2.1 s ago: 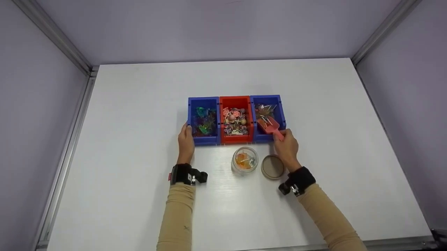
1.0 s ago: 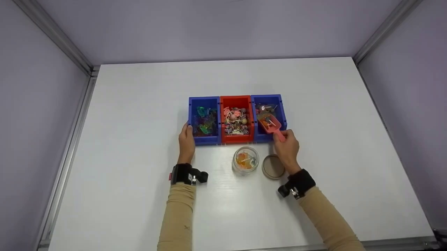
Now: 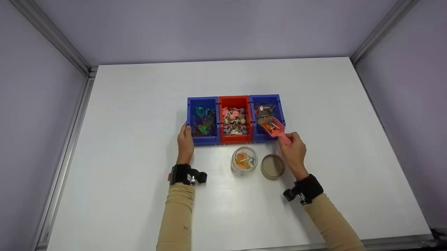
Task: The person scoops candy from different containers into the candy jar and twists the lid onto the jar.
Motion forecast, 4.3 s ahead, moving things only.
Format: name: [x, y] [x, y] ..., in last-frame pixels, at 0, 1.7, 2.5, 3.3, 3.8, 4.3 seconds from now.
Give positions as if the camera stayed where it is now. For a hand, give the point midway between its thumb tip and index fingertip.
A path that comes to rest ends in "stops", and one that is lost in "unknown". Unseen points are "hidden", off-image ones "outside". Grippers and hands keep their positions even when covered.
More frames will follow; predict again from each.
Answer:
pink plastic scoop: [275, 128] [278, 136] [273, 151] [269, 154] stops
right hand: [282, 136] [289, 141] [286, 151] [281, 154] stops

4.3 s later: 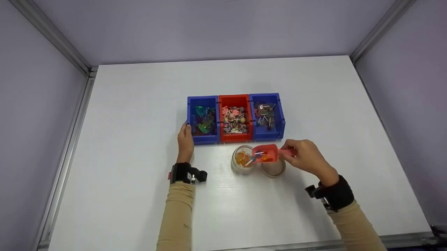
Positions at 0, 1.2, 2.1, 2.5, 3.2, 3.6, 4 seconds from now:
pink plastic scoop: [268, 153] [268, 155] [271, 146] [276, 137] [274, 129] [273, 126] hidden
right hand: [281, 153] [282, 154] [286, 149] [289, 139] [285, 128] [282, 118] unknown

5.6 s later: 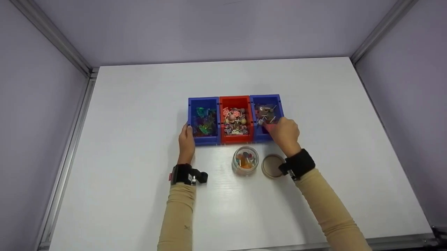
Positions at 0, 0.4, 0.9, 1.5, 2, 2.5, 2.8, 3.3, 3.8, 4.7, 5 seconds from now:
pink plastic scoop: [270, 128] [271, 126] [271, 124] [271, 124] [271, 122] [271, 122] [272, 123] [274, 122] [275, 127] [270, 154] [270, 162]
right hand: [272, 126] [275, 129] [274, 132] [274, 131] [275, 131] [275, 131] [276, 132] [278, 132] [281, 136] [281, 160] [283, 167]

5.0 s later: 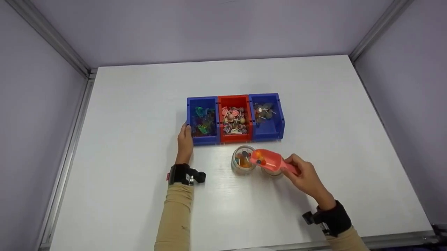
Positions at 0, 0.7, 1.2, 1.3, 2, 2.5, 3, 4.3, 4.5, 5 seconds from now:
pink plastic scoop: [270, 161] [270, 165] [270, 164] [269, 164] [267, 163] [267, 163] [270, 152] [268, 128] [266, 128] [265, 127]
right hand: [282, 166] [282, 170] [282, 169] [281, 169] [278, 166] [278, 166] [282, 155] [275, 131] [274, 130] [271, 129]

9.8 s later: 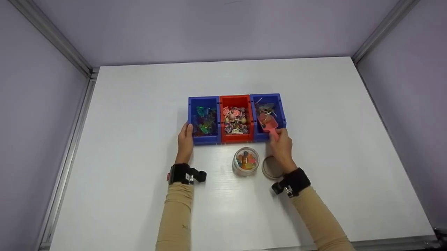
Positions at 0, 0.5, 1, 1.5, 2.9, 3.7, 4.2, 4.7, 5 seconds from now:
pink plastic scoop: [269, 123] [271, 123] [271, 124] [272, 124] [275, 139] [271, 158] stops
right hand: [273, 133] [276, 133] [277, 133] [278, 132] [286, 146] [284, 158] stops

